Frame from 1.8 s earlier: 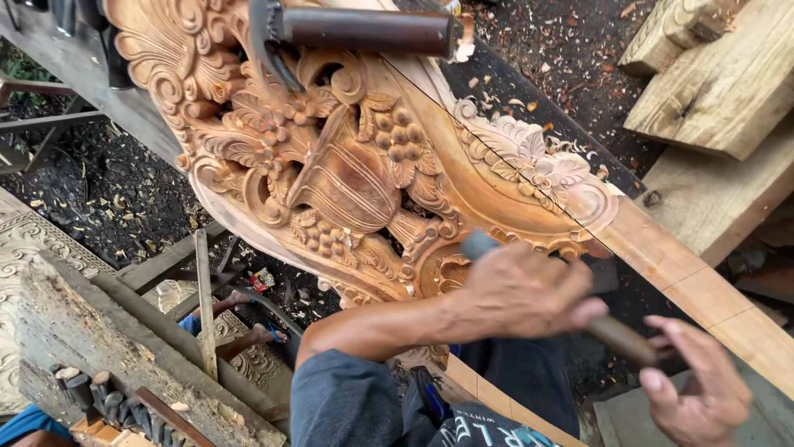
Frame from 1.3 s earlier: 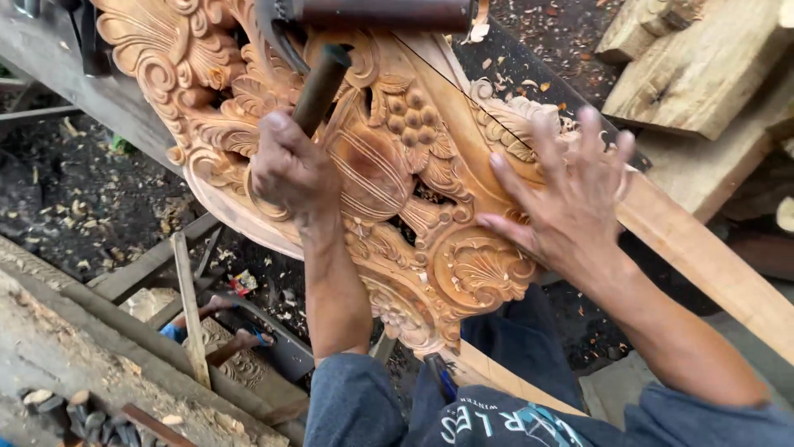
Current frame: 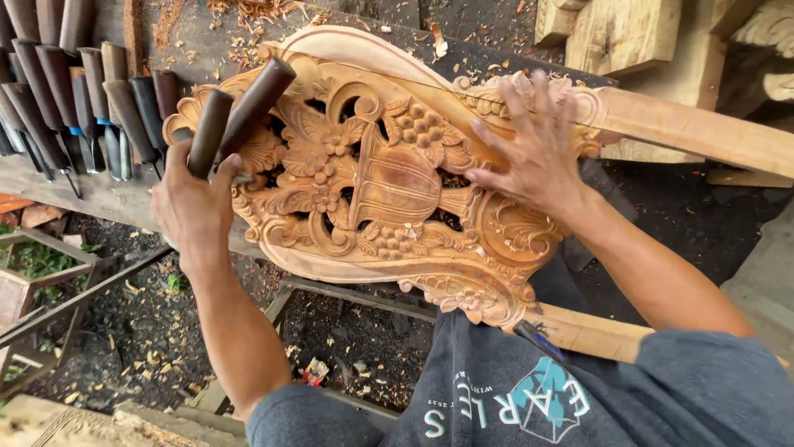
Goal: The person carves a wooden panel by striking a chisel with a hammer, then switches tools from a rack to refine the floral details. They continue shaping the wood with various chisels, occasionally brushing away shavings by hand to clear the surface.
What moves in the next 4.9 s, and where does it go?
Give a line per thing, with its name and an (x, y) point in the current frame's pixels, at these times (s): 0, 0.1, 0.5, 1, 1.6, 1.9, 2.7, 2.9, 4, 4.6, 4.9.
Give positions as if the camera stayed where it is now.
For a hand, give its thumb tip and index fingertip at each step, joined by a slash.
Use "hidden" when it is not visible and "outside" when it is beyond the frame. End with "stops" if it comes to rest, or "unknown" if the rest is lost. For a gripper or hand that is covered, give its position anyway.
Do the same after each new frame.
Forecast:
wide flat chisel with dark wooden handle: (205, 143) (213, 156) (451, 200) (309, 86) (516, 191) (513, 186) (514, 182) (512, 181) (373, 127) (363, 79) (366, 64)
claw hammer with thick dark handle: (248, 112) (243, 100) (204, 129) stops
left hand: (236, 159)/(201, 154) (250, 160)/(214, 159) (451, 213)/(438, 178) (321, 113)/(312, 99) (526, 200)/(529, 178) (524, 197)/(517, 184) (523, 187)/(507, 178) (525, 187)/(508, 178) (371, 138)/(366, 134) (382, 90)/(357, 69) (390, 74)/(347, 38)
right hand: (469, 183)/(471, 122) (471, 189)/(471, 125) (522, 182)/(513, 150) (448, 174)/(439, 112) (535, 218)/(534, 192) (533, 220)/(532, 194) (530, 209)/(530, 184) (533, 216)/(533, 189) (490, 193)/(488, 136) (406, 19)/(390, 26) outside/(319, 32)

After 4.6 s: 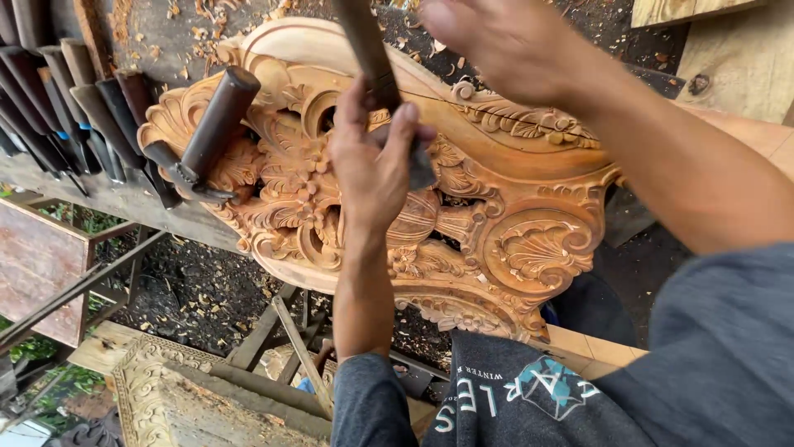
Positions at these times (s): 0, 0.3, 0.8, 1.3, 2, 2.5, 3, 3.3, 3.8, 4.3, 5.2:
wide flat chisel with dark wooden handle: (382, 87) (387, 62) (279, 123) (146, 193) (234, 106) (247, 216) (402, 291) (469, 322) (533, 373) (543, 388) (535, 357)
claw hammer with thick dark handle: (213, 134) (213, 134) (213, 134) (213, 134) (263, 22) hidden hidden hidden hidden hidden hidden
left hand: (404, 104)/(375, 69) (419, 71)/(360, 34) (322, 152)/(288, 125) (173, 205)/(154, 199) (247, 132)/(217, 125) (261, 225)/(239, 211) (406, 299)/(352, 264) (467, 325)/(435, 280) (541, 390)/(529, 351) (540, 398)/(551, 382) (544, 367)/(539, 341)
right hand: (433, 15)/(415, 16) outside/(327, 22) (442, 28)/outside (538, 350)/(538, 309) (532, 357)/(540, 320) (546, 370)/(560, 336) (553, 365)/(571, 330) (566, 375)/(591, 334) (623, 426)/(625, 365) (566, 413)/(566, 387) (564, 383)/(551, 359)

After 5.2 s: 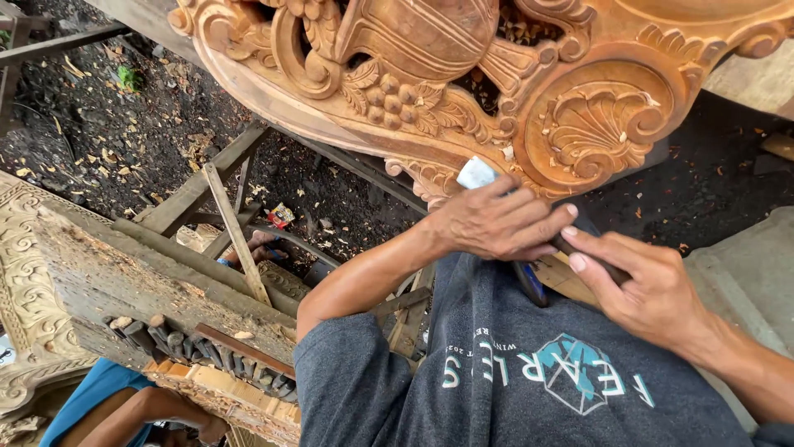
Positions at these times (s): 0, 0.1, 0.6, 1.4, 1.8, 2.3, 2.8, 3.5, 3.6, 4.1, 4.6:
wide flat chisel with dark wooden handle: (552, 230) (556, 230) (550, 227) (546, 222) (542, 222) (535, 217) (517, 215) (518, 215) (515, 213) (493, 200) (466, 205)
left hand: (555, 245)/(573, 206) (552, 241)/(570, 203) (549, 235)/(566, 196) (540, 228)/(555, 189) (538, 227)/(550, 187) (542, 222)/(540, 184) (535, 213)/(529, 187) (524, 208)/(517, 192) (524, 207)/(518, 189) (514, 204)/(506, 187) (471, 197)/(459, 201)
right hand: (577, 263)/(572, 234) (573, 259)/(567, 231) (577, 257)/(569, 227) (573, 251)/(563, 222) (569, 249)/(559, 218) (571, 248)/(560, 219) (561, 245)/(552, 216) (553, 241)/(545, 213) (551, 240)/(544, 213) (535, 234)/(528, 207) (629, 288)/(654, 210)

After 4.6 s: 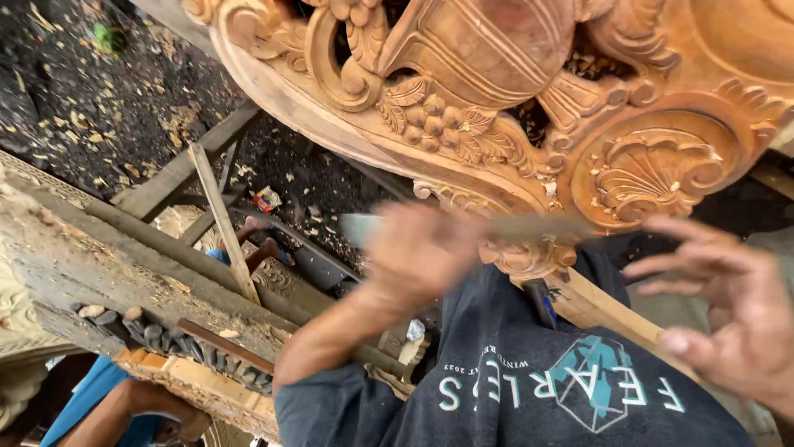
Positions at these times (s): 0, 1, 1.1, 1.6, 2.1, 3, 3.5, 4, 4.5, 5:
wide flat chisel with dark wooden handle: (469, 228) (557, 232) (581, 238) (539, 222) (539, 214) (562, 225) (556, 229) (521, 220) (533, 230) (525, 222)
left hand: (474, 221)/(462, 223) (589, 251)/(581, 202) (594, 252)/(593, 205) (564, 229)/(555, 199) (562, 220)/(557, 197) (551, 224)/(578, 196) (551, 234)/(568, 199) (534, 234)/(544, 193) (535, 236)/(542, 195) (535, 225)/(530, 194)
right hand: (636, 325)/(667, 246) (602, 270)/(591, 239) (610, 274)/(600, 243) (583, 254)/(574, 226) (586, 246)/(577, 220) (598, 256)/(587, 225) (584, 252)/(571, 221) (564, 254)/(553, 227) (560, 256)/(549, 225) (549, 248)/(543, 222)

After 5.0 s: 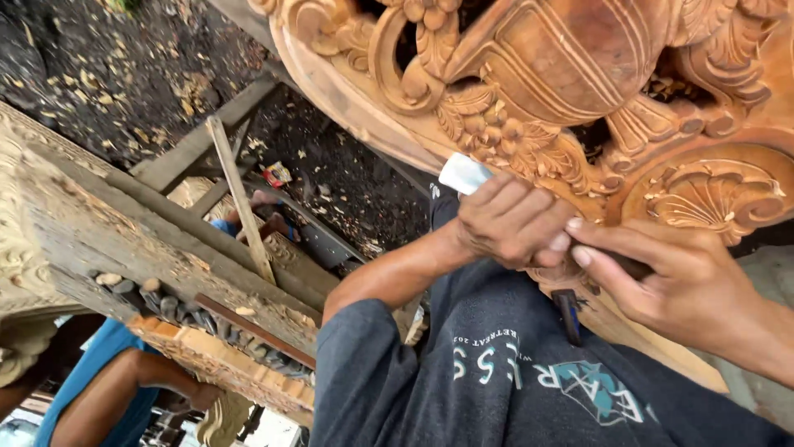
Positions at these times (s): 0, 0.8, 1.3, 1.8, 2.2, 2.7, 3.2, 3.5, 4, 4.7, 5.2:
wide flat chisel with dark wooden handle: (548, 223) (545, 223) (531, 223) (531, 224) (518, 225) (509, 218) (499, 194) (510, 217) (509, 207) (473, 196) (434, 190)
left hand: (560, 227)/(555, 193) (551, 233)/(565, 193) (526, 263)/(552, 198) (509, 260)/(546, 200) (505, 252)/(530, 195) (511, 250)/(531, 195) (514, 225)/(521, 185) (514, 238)/(528, 197) (513, 212)/(518, 179) (495, 215)/(496, 177) (458, 209)/(453, 179)
right hand: (573, 251)/(568, 223) (574, 260)/(563, 225) (575, 268)/(563, 235) (571, 272)/(561, 241) (536, 259)/(530, 227) (542, 252)/(536, 221) (538, 245)/(536, 216) (537, 258)/(535, 230) (541, 243)/(535, 211) (518, 241)/(515, 218) (467, 227)/(465, 207)

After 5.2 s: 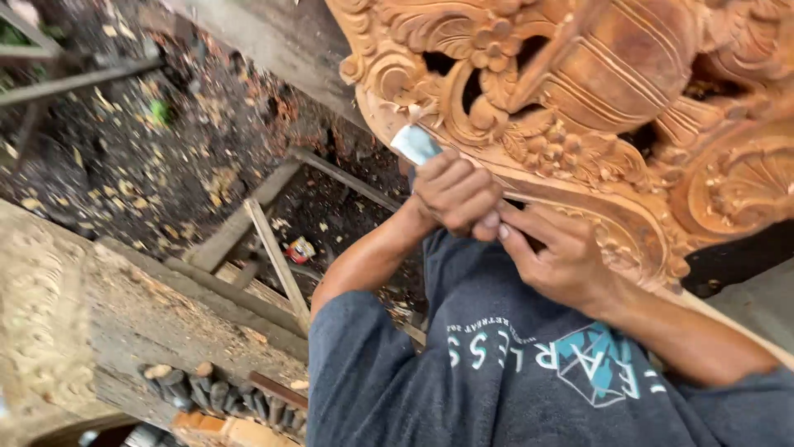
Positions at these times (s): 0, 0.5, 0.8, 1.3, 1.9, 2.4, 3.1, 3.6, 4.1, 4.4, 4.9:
wide flat chisel with dark wooden handle: (471, 194) (186, 34) (288, 161) (292, 151) hidden hidden (168, 150) (279, 89) (488, 126) (595, 203) (597, 189)
left hand: (497, 207)/(488, 183) (241, 42)/(198, 18) (326, 130)/(290, 129) (332, 122)/(327, 128) (335, 127)/(328, 128) (350, 161)/(341, 158) (326, 160)/(311, 151) (274, 89)/(272, 63) (508, 163)/(479, 123) (609, 222)/(616, 177) (623, 200)/(615, 164)
right hand: (502, 227)/(501, 208) (493, 148)/(501, 98) (456, 157)/(449, 127) (372, 115)/(369, 77) outside/(64, 236) (72, 281)/(171, 201) (128, 175)/(167, 127) (509, 162)/(489, 117) (690, 193)/(727, 132) (622, 249)/(627, 216) (625, 236)/(617, 203)

